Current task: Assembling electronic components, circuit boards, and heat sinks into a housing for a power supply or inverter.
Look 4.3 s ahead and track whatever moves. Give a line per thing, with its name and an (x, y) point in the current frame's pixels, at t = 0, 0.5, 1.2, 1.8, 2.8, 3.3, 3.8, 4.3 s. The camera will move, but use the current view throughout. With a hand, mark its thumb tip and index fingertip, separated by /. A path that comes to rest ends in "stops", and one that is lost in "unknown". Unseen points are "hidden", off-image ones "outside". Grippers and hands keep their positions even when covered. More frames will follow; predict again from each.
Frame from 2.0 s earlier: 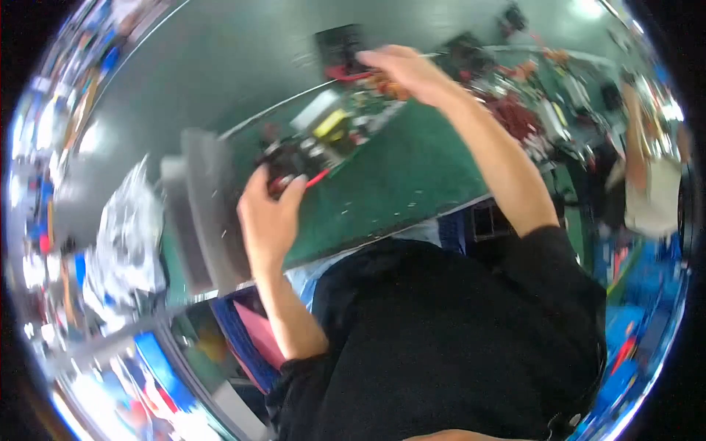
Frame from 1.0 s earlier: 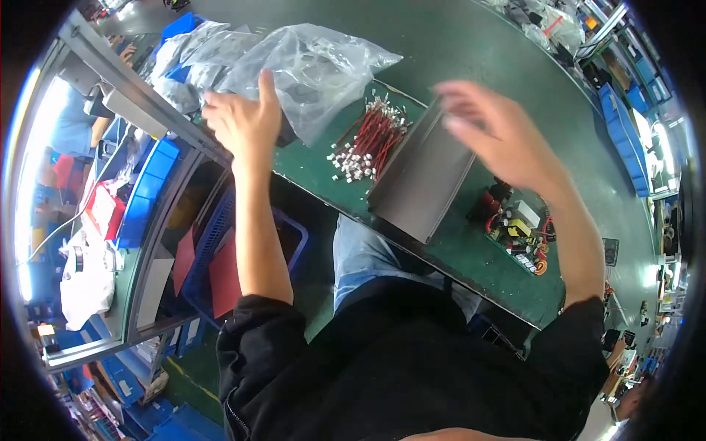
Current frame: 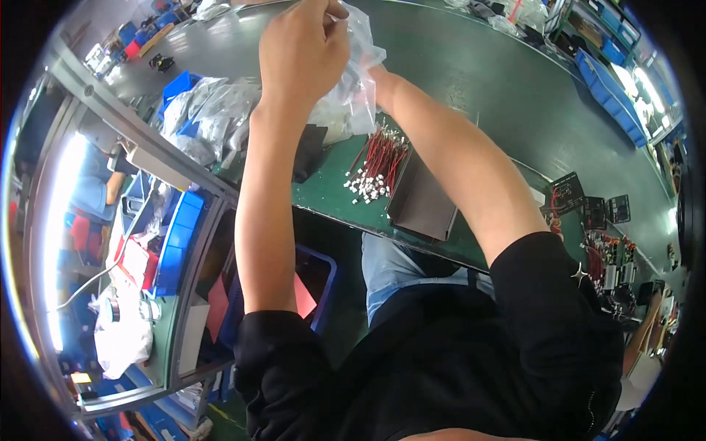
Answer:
clear plastic bag with white label: (353, 77) (402, 26) (380, 19) (423, 56) (540, 96) (594, 130) (610, 174) (604, 175)
handful of small gray pads: hidden hidden hidden hidden (567, 231) (569, 236) (572, 242) (574, 247)
left hand: (345, 22)/(338, 15) (413, 64)/(416, 62) (396, 22)/(399, 20) outside (572, 6)/outside (631, 79)/(629, 74) (661, 165)/(662, 162) (661, 179)/(661, 176)
right hand: (345, 44)/(324, 52) (297, 41)/(292, 32) (347, 32)/(344, 26) (430, 41)/(426, 50) (568, 230)/(571, 226) (578, 158)/(573, 138) (583, 111)/(578, 100) (576, 145)/(571, 134)

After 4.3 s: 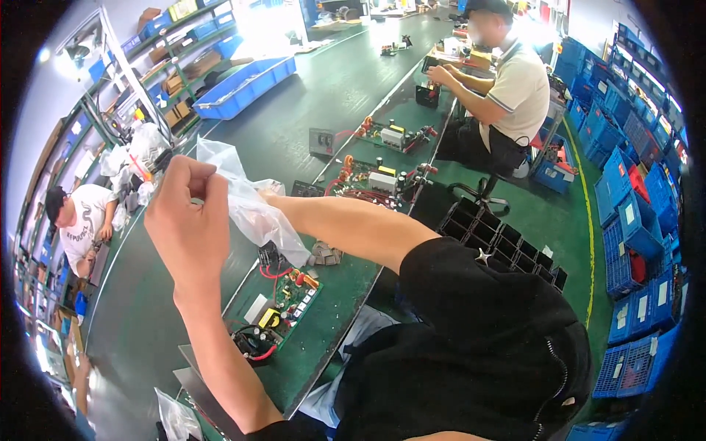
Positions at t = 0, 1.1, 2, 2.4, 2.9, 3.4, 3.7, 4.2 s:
clear plastic bag with white label: (252, 204) (309, 191) (403, 282) (412, 290) (431, 283) (332, 267) (292, 282) (163, 210)
small bunch of gray pads: hidden hidden hidden hidden (435, 277) (475, 304) (387, 227) (339, 241)
left hand: (210, 177)/(206, 179) (224, 141)/(218, 139) (402, 315)/(404, 315) (407, 325)/(405, 324) (416, 325)/(375, 308) (318, 312)/(314, 296) (266, 334)/(270, 317) (140, 248)/(149, 234)
right hand: (234, 210)/(225, 210) (382, 230)/(364, 227) (398, 286)/(397, 283) (409, 292)/(403, 291) (417, 296)/(416, 272) (447, 303)/(451, 304) (388, 231)/(385, 226) (340, 245)/(336, 234)

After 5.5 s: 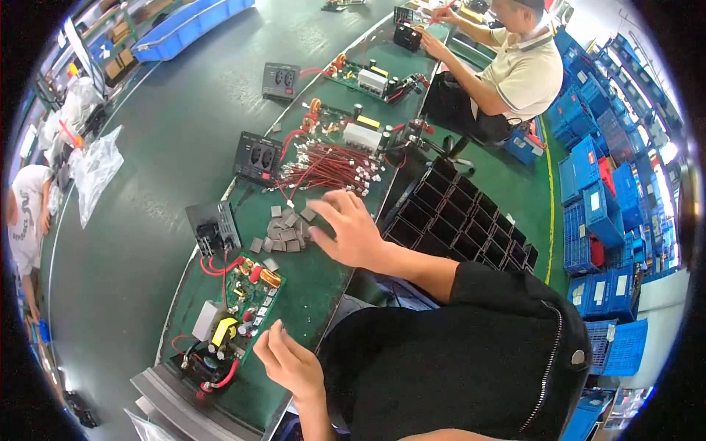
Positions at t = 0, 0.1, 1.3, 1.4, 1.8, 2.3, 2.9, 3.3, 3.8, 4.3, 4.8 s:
left hand: (283, 331)/(278, 322) (281, 333)/(274, 323) (257, 329)/(252, 322) (258, 330)/(256, 321) (257, 326)/(236, 309) (265, 325)/(224, 311) (264, 313)/(221, 306) (299, 306)/(282, 299) (324, 310)/(315, 304) (319, 327)/(298, 305) (285, 337)/(277, 333)
right hand: (314, 231)/(313, 207) (312, 236)/(310, 220) (332, 218)/(321, 212) (331, 219)/(320, 215) (328, 213)/(324, 206) (275, 305)/(265, 304) (324, 240)/(321, 222) (320, 239)/(321, 231) (318, 231)/(320, 223) (310, 304)/(297, 295) (299, 238)/(294, 232)

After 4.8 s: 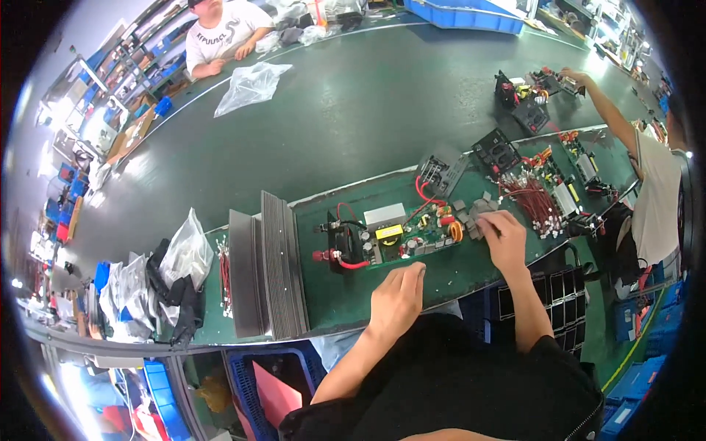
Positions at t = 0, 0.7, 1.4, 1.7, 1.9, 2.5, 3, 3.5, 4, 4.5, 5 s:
left hand: (420, 274)/(421, 266) (432, 244)/(433, 238) (419, 246)/(416, 234) (418, 245)/(401, 220) (422, 247)/(399, 222) (428, 244)/(402, 218) (440, 242)/(413, 216) (438, 241)/(418, 213) (437, 240)/(440, 229) stops
right hand: (483, 222)/(484, 215) (476, 226)/(481, 217) (482, 220)/(484, 212) (485, 236)/(482, 223) (491, 241)/(489, 227) (455, 241)/(454, 232) (459, 241)/(476, 209) (469, 242)/(479, 215) (458, 238)/(449, 221) stops

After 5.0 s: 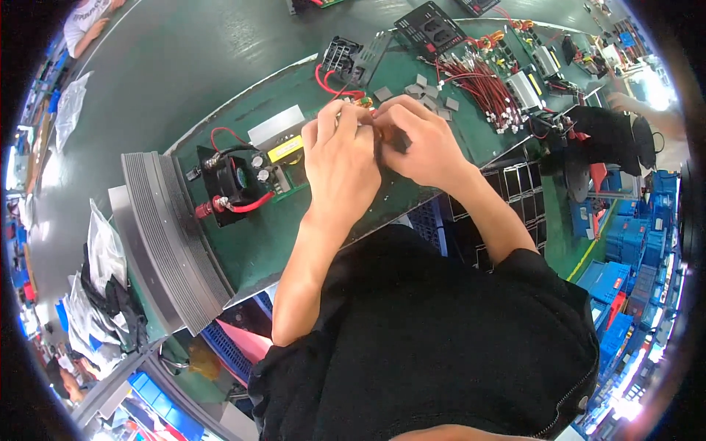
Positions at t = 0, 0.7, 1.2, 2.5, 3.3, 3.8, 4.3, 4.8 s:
green circuit board with black end panels: (289, 152) (289, 152) (289, 152) (289, 152) (305, 136) (380, 181) (378, 175) (386, 176)
green circuit board with black end panels: (312, 3) (312, 3) outside (101, 285) stops
stack of gray folded sheets: (168, 243) (168, 243) (168, 243) (168, 243) (170, 238) (169, 222) (172, 221) (131, 221)
left hand: (366, 144)/(370, 131) (365, 173)/(357, 147) (278, 258)/(268, 257) (190, 316)/(161, 324) (157, 284)/(154, 278) (141, 258)/(142, 257) (144, 237)/(136, 245) (108, 241)/(110, 256)
right hand: (387, 144)/(383, 126) (389, 96)/(380, 72) (228, 8)/(260, 1) (185, 187)/(179, 206) (241, 176)/(237, 181) (397, 249)/(377, 255) (370, 231)/(357, 229) (399, 240)/(393, 236)

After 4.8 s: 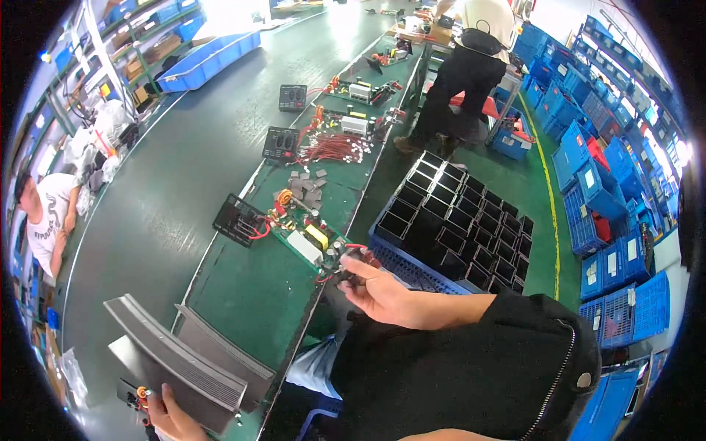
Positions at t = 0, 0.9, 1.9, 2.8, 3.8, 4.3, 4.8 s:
crumpled clear plastic bag of parts: hidden hidden (333, 77) (305, 204) outside outside outside
stack of gray folded sheets: (174, 366) (249, 350) (213, 358) (217, 368) stops
single gray folded sheet: (229, 355) (282, 314) (275, 307) stops
left hand: (162, 386)/(167, 400) (250, 348)/(247, 364) (262, 343)/(251, 349) (251, 268)/(300, 227) outside outside outside
right hand: (344, 262)/(342, 265) (394, 276)/(383, 275) (338, 70)/(335, 69) (302, 181)/(283, 174) outside unknown

